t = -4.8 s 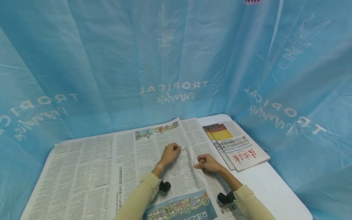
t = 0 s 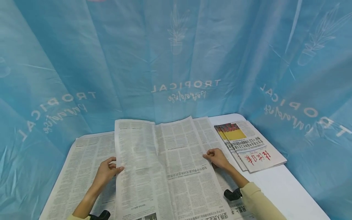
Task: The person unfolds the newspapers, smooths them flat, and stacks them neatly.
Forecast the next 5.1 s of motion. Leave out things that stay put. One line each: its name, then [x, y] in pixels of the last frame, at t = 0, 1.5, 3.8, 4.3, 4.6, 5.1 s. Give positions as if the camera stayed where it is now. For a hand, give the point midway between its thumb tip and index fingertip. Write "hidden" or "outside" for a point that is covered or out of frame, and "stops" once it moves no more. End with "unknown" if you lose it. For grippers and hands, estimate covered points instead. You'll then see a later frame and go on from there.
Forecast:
large newspaper with cartoon illustrations: [165, 171] [161, 173] [149, 172] stops
left hand: [122, 164] [103, 176] [62, 187] [59, 185] [57, 185] [56, 185]
right hand: [205, 158] [214, 156] [227, 154] stops

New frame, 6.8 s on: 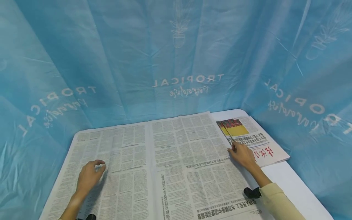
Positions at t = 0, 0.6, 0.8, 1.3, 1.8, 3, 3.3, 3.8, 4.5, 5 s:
newspaper with red masthead and yellow photo: [256, 141] [256, 141] [256, 141] [256, 141] [256, 141] [243, 144] [238, 147] [222, 152] [205, 157] [194, 160]
left hand: [104, 166] [136, 164] [141, 166] [152, 169] [159, 172] [161, 168] [161, 168] [159, 166] [159, 164] [158, 163]
right hand: [232, 151] [236, 150] [239, 150] [243, 153] [246, 155] [235, 159] [228, 161] [215, 167] [200, 176] [189, 181]

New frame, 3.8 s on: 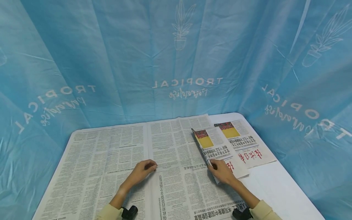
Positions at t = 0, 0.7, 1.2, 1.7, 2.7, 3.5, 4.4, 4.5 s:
newspaper with red masthead and yellow photo: [219, 153] [203, 158] [192, 161] [183, 163] [176, 165] [170, 167] [165, 167] [165, 167]
left hand: [157, 166] [157, 165] [156, 163] [156, 163] [157, 163] [155, 164] [144, 156] [144, 157]
right hand: [213, 168] [197, 178] [187, 182] [180, 186] [165, 189] [171, 177] [182, 166] [182, 166]

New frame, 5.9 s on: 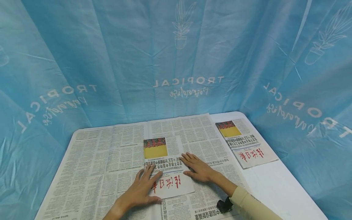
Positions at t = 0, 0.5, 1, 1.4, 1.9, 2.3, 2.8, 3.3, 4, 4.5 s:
left hand: [162, 184] [154, 147] [153, 144] [153, 142] [153, 143] [152, 142] [150, 141] [150, 141] [147, 144] [138, 154]

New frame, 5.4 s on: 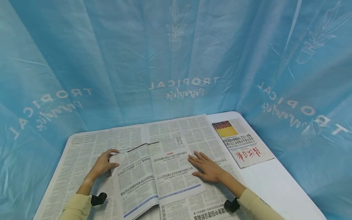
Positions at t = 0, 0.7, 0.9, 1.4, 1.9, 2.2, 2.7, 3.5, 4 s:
right hand: [192, 166] [198, 168] [198, 169] [196, 158] [194, 155] stops

